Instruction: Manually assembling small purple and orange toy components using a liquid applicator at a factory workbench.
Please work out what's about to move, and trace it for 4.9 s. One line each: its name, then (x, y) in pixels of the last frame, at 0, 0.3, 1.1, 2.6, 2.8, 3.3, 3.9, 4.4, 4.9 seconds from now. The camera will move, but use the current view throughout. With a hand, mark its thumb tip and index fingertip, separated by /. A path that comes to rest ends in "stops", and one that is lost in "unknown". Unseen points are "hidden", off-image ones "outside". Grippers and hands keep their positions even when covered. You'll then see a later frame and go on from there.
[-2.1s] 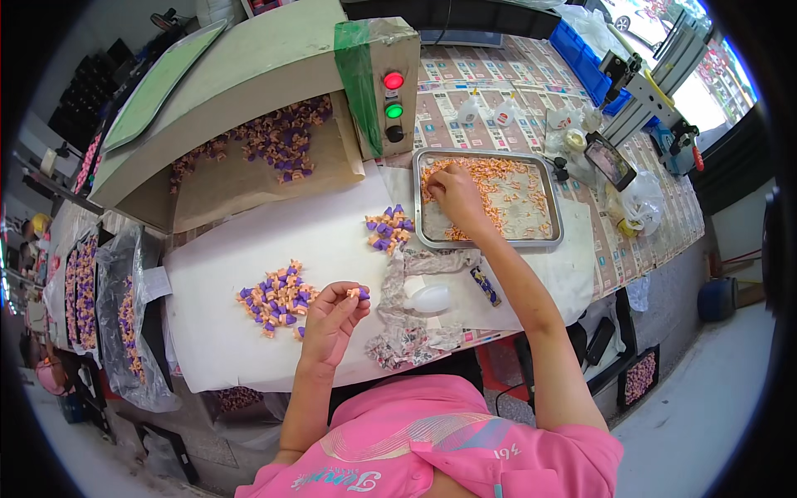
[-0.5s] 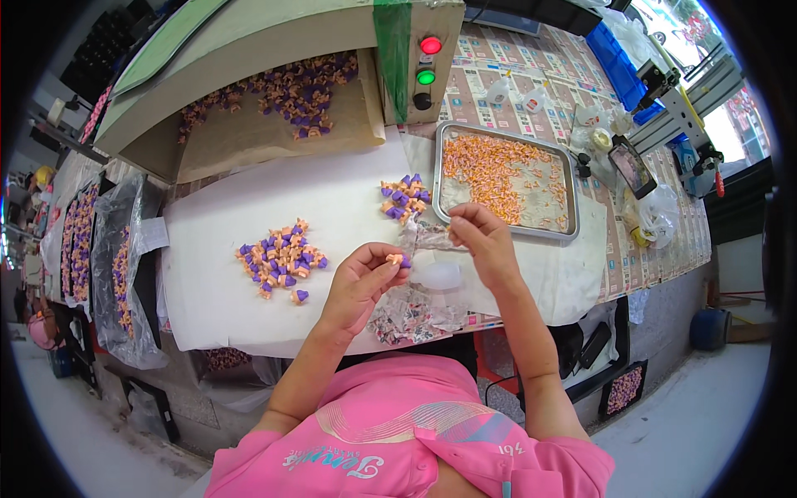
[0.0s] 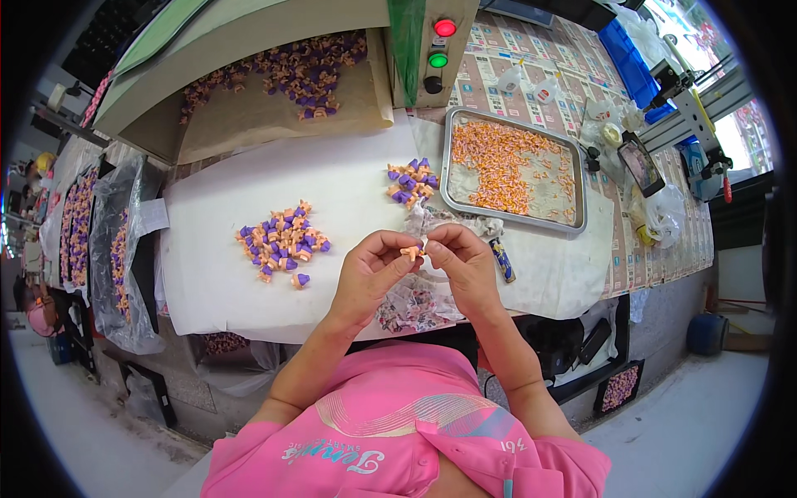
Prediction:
purple and orange toy figure: (413, 253) (411, 257) (420, 253) (420, 260) (419, 262) (411, 263) (371, 257) (337, 253) (337, 253)
purple and orange toy figure: hidden hidden hidden hidden hidden hidden hidden (402, 194) (401, 211)
white plastic glue bottle: (432, 265) (432, 265) hidden hidden hidden hidden (446, 264) (463, 269) (471, 264)
left hand: (412, 257)/(414, 243) (412, 261)/(412, 245) (421, 264)/(420, 248) (415, 262)/(418, 248) (412, 260)/(417, 249) (405, 261)/(408, 250) (352, 237)/(352, 225) (391, 194)/(399, 181) (386, 204)/(395, 192)
right hand: (430, 247)/(429, 236) (428, 249)/(427, 240) (429, 258)/(435, 246) (431, 260)/(426, 252) (430, 261)/(426, 249) (424, 263)/(417, 253) (443, 275)/(450, 251) (449, 282)/(462, 256) (454, 275)/(467, 252)

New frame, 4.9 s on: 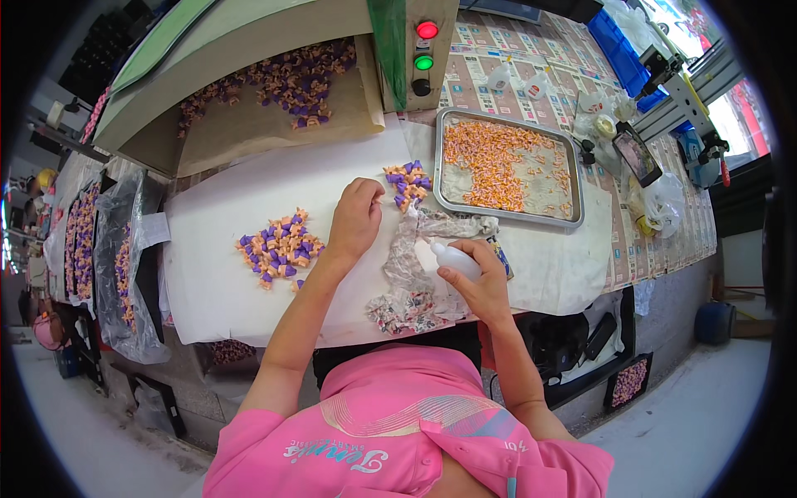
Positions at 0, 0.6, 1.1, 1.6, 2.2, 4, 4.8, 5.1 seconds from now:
purple and orange toy figure: (387, 212) (385, 237) (390, 243) (393, 243) (396, 243) (395, 244) (381, 249) (374, 259)
white plastic glue bottle: (457, 261) (466, 263) (460, 267) (460, 267) (467, 266) (437, 271) stops
tiny orange toy part: hidden hidden hidden hidden hidden (477, 160) (408, 239) (380, 254)
left hand: (374, 206)/(382, 194) (385, 243)/(384, 227) (389, 248)/(385, 235) unknown
right hand: (440, 273)/(453, 249) (436, 276)/(460, 252) (430, 278)/(451, 252) (430, 279)/(451, 252) (439, 276)/(461, 253) (481, 166)/(481, 163) (412, 235)/(408, 234) (386, 256)/(386, 248)

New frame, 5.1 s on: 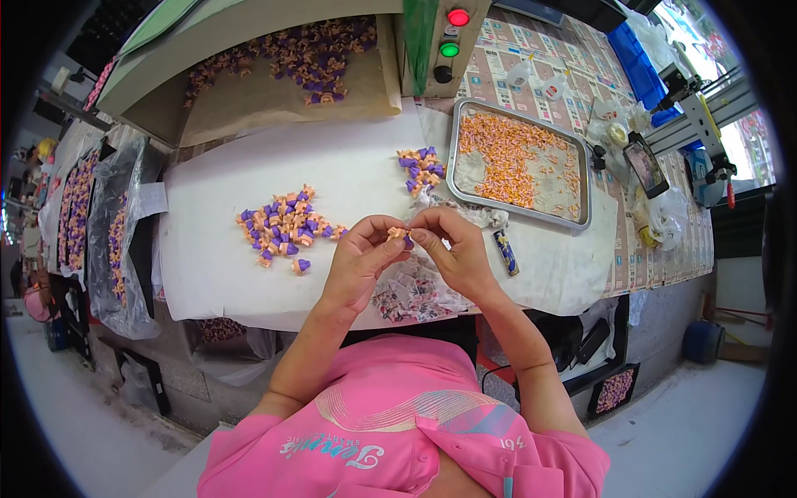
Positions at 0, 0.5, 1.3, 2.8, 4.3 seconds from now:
purple and orange toy figure: (401, 237) (403, 238) (432, 241) (448, 254) (507, 432)
tiny orange toy part: (408, 232) (411, 232) (439, 234) (454, 247) hidden
left hand: (399, 238)/(400, 225) (402, 240)/(405, 228) (429, 245)/(431, 230) (450, 257)/(450, 241) (507, 437)/(512, 430)
right hand: (415, 234)/(415, 226) (416, 237)/(419, 228) (441, 238)/(452, 230) (457, 250)/(469, 242) (513, 434)/(516, 427)

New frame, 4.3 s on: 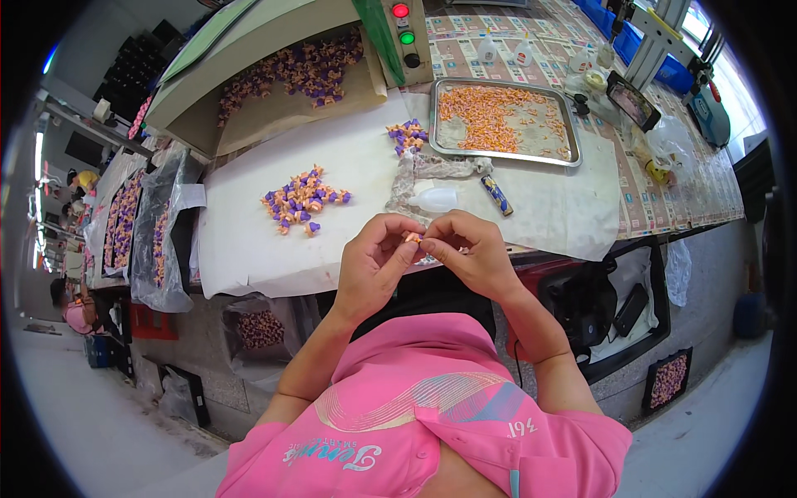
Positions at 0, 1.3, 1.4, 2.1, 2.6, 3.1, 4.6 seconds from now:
purple and orange toy figure: (413, 239) (349, 235) (338, 227) (355, 195) (391, 164) (391, 136) (358, 148)
left hand: (413, 243)/(416, 232) (331, 243)/(333, 230) (319, 233)/(321, 221) (337, 197)/(339, 182) (384, 160)/(385, 146) (379, 122)/(388, 119) (343, 134)/(349, 129)
right hand: (425, 246)/(430, 240) (342, 243)/(350, 238) (328, 231)/(336, 226) (350, 200)/(355, 190) (395, 163)/(401, 157) (396, 127)/(397, 122) (358, 136)/(359, 131)

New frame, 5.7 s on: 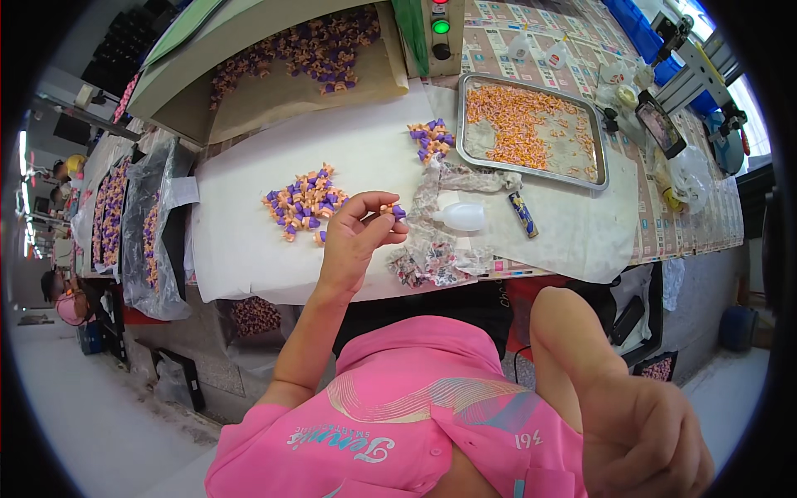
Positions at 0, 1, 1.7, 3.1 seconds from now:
purple and orange toy figure: (394, 212) (368, 197) stops
left hand: (390, 217)/(393, 199) (398, 210)/(401, 198) (485, 205)/(495, 177) outside
right hand: outside (626, 461)/(642, 469) unknown

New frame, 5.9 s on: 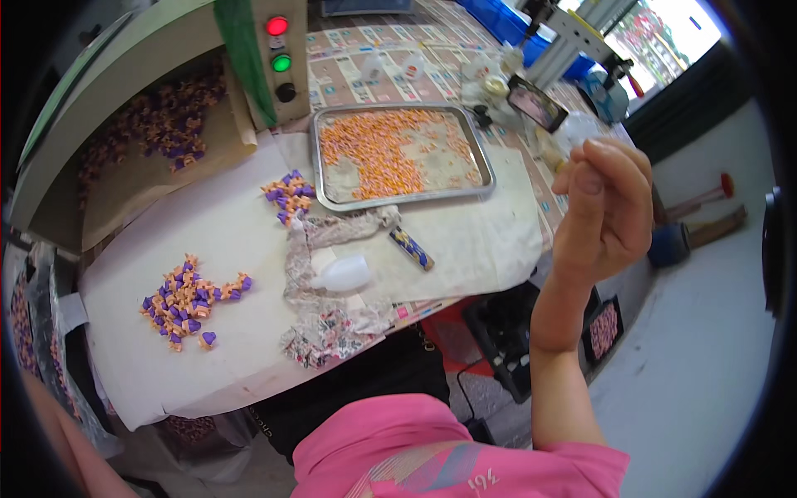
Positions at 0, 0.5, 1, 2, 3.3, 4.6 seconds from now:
right hand: (575, 165)/(587, 147) (487, 130)/(486, 117) (443, 151)/(431, 129) (466, 152)/(455, 135) (493, 173)/(488, 167) (375, 160)/(366, 154)

